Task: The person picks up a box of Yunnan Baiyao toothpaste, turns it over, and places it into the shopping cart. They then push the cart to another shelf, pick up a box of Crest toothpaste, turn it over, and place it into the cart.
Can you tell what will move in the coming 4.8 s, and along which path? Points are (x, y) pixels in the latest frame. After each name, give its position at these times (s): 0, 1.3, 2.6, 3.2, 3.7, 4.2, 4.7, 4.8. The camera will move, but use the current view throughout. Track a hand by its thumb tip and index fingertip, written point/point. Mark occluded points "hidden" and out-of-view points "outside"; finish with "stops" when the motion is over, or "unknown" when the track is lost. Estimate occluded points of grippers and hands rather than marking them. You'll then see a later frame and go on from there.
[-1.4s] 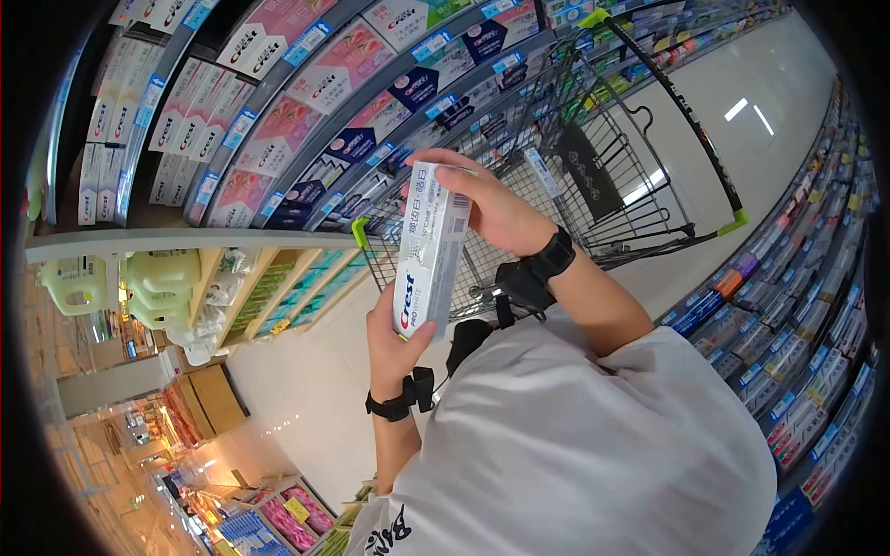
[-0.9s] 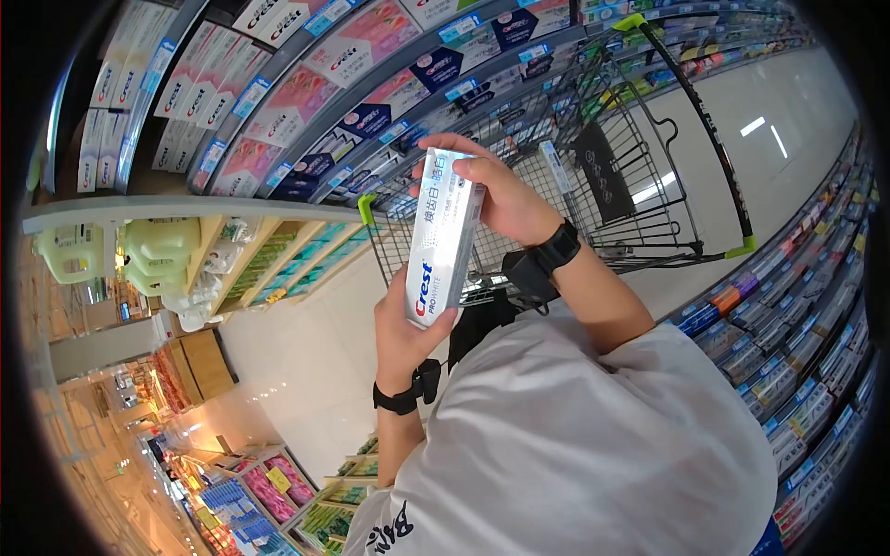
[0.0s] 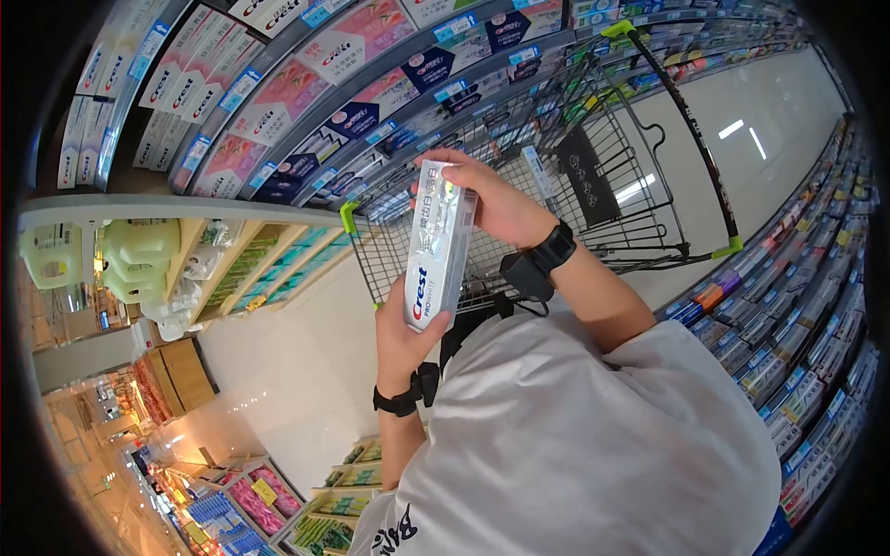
silver-white Crest toothpaste box: (438, 246) (434, 262) (335, 290) (331, 270) (330, 280) stops
left hand: (448, 313)/(422, 274) (446, 339)/(420, 292) (290, 351)/(297, 318) (303, 345)/(279, 302) (284, 355)/(290, 306) (267, 344)/(298, 319) (273, 330)/(289, 314) (273, 329)/(285, 310)
right hand: (448, 169)/(418, 161) (465, 173)/(441, 175) (298, 280)/(293, 244) (320, 268)/(319, 228) (307, 277)/(304, 245) (307, 273)/(310, 249) (329, 267)/(335, 248) (336, 272)/(344, 252)

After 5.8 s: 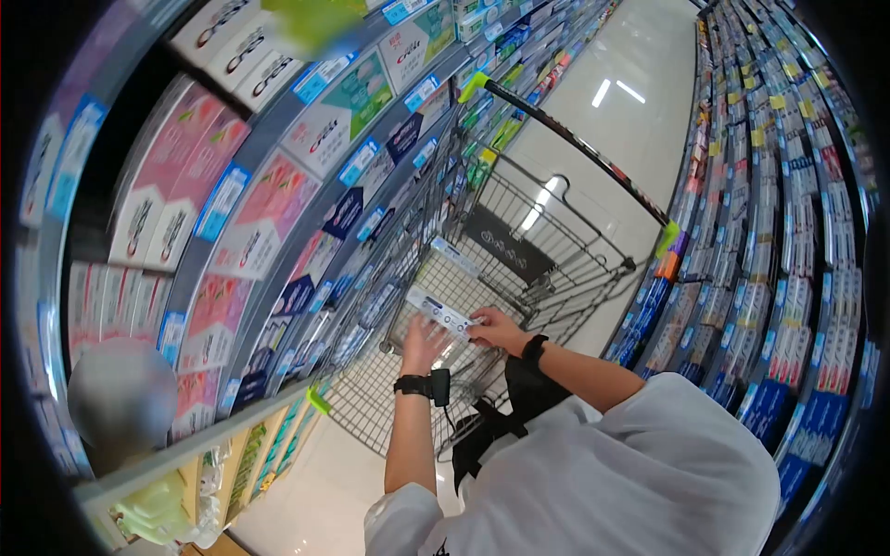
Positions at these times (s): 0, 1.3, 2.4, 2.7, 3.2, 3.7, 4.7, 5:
silver-white Crest toothpaste box: (442, 313) (453, 253) stops
pink and white Crest toothpaste box: hidden hidden (91, 326) (90, 343) (99, 347) (192, 445) (336, 461) (368, 432)
pink and white Crest toothpaste box: hidden hidden (120, 328) (119, 344) (132, 350) (231, 445) (384, 449) (420, 412)
left hand: (416, 314)/(424, 311) (371, 304)/(377, 296) (106, 399)/(91, 372) (108, 414)/(92, 388) (110, 399)/(97, 384) (199, 482)/(188, 459) (340, 512)/(313, 468) (383, 467)/(368, 427)
right hand: (469, 332)/(470, 320) (445, 276)/(440, 278) (103, 313)/(95, 255) (102, 332)/(94, 278) (109, 342)/(98, 290) (211, 452)/(202, 411) (343, 412)/(312, 410) (396, 385)/(374, 384)

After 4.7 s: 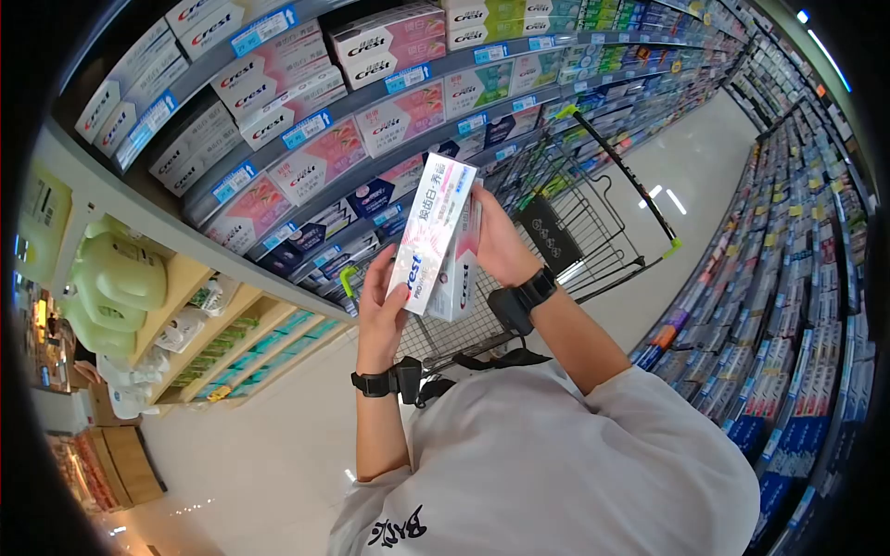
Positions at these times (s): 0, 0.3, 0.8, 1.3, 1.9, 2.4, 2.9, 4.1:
pink and white Crest toothpaste box: (432, 234) (466, 228) (503, 222) (538, 205) (528, 227) (517, 229) (529, 219) (520, 233)
pink and white Crest toothpaste box: (458, 264) (506, 246) (552, 227) (579, 202) (582, 203) (574, 194) (570, 201) (561, 211)
left hand: (405, 283)/(393, 248) (461, 263)/(451, 245) (530, 253)/(508, 234) (558, 236)/(530, 214) (558, 248)/(526, 231) (549, 253)/(509, 238) (549, 244)/(518, 221) (535, 255)/(504, 232)
right hand: (477, 182)/(446, 181) (511, 189)/(495, 187) (543, 208)/(530, 184) (589, 184)/(561, 168) (591, 206)/(560, 181) (591, 194)/(560, 183) (584, 193)/(557, 184) (578, 214)/(552, 197)

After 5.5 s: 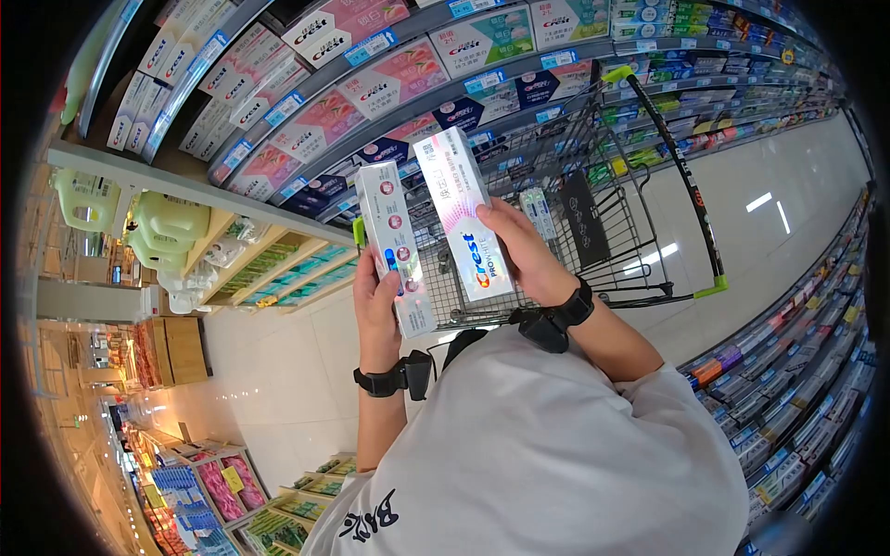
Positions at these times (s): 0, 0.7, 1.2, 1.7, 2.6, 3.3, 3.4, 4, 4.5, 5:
pink and white Crest toothpaste box: (395, 250) (394, 262) (382, 263) (336, 273) (307, 284) (294, 293) (293, 294) (295, 301) (333, 290) (356, 283)
pink and white Crest toothpaste box: (463, 214) (461, 227) (447, 238) (391, 259) (355, 285) (335, 297) (341, 298) (353, 301) (376, 293) (378, 289)
left hand: (391, 270)/(386, 238) (379, 285)/(387, 254) (394, 281)/(373, 250) (328, 286)/(333, 257) (311, 299)/(312, 266) (299, 312)/(294, 275) (298, 315)/(292, 277) (297, 315)/(296, 287) (331, 304)/(336, 279) (353, 298)/(360, 272)
right hand: (481, 209)/(459, 206) (478, 218)/(460, 209) (449, 241)/(450, 217) (379, 266)/(393, 241) (350, 292)/(362, 265) (329, 311)/(334, 277) (337, 309)/(338, 276) (343, 292)/(358, 271) (369, 291)/(392, 268) (371, 283)/(388, 269)

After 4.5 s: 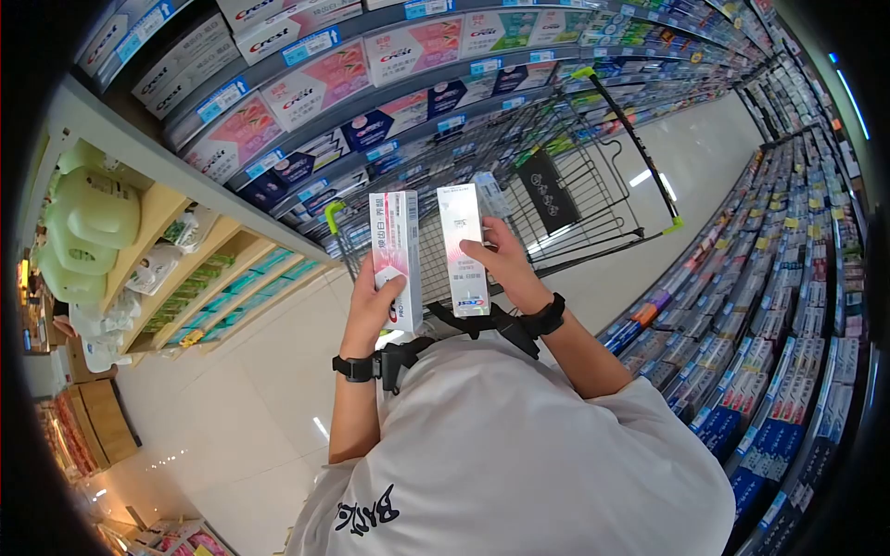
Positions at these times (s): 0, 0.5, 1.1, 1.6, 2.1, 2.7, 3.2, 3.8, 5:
pink and white Crest toothpaste box: (396, 260) (413, 251) (426, 240) (491, 228) (487, 204) (464, 201) (467, 206) (474, 197) (482, 195)
pink and white Crest toothpaste box: (463, 250) (473, 243) (448, 255) (494, 214) (495, 201) (475, 201) (480, 200) (479, 201) hidden
left hand: (403, 275)/(392, 248) (422, 266)/(409, 240) (440, 263)/(426, 226) (473, 240)/(500, 200) (470, 211)/(489, 194) (472, 211)/(463, 215) (473, 213)/(464, 217) (479, 204)/(472, 210) (487, 199)/(472, 204)
right hand: (466, 245)/(471, 223) (479, 232)/(471, 223) (458, 234)/(477, 197) (513, 220)/(505, 223) (497, 205)/(495, 215) (476, 219)/(483, 225) (490, 213)/(490, 225) (494, 209)/(490, 217) (509, 208)/(508, 219)

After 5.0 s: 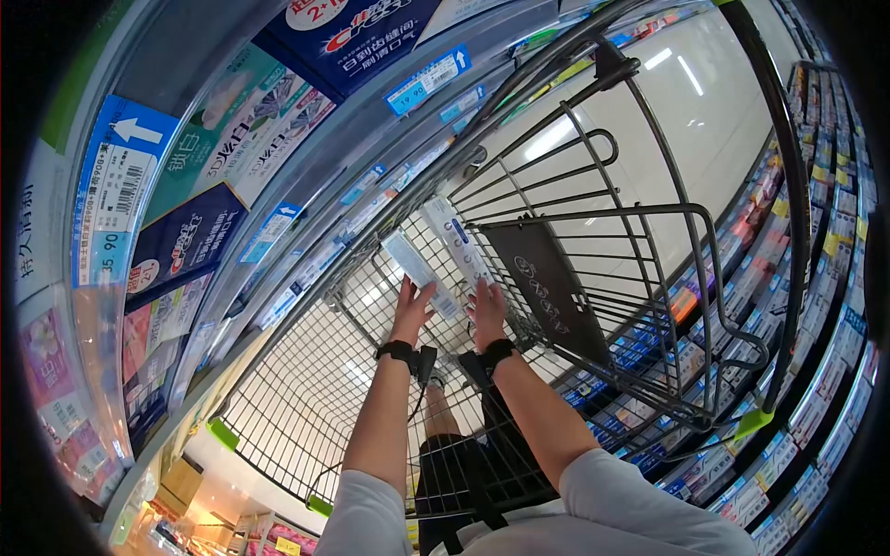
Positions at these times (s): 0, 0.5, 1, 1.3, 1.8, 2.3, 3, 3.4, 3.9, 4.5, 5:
pink and white Crest toothpaste box: (421, 275) (420, 273) (440, 256) (439, 260) hidden hidden hidden hidden hidden hidden hidden
left hand: (430, 283)/(411, 273) (430, 283)/(415, 268) (451, 280)/(428, 258) (446, 294)/(432, 270) (231, 497)/(212, 457) unknown
right hand: (478, 279)/(482, 279) (448, 294)/(447, 290) (486, 282)/(475, 280) (484, 278)/(473, 279) (396, 424)/(379, 370) unknown

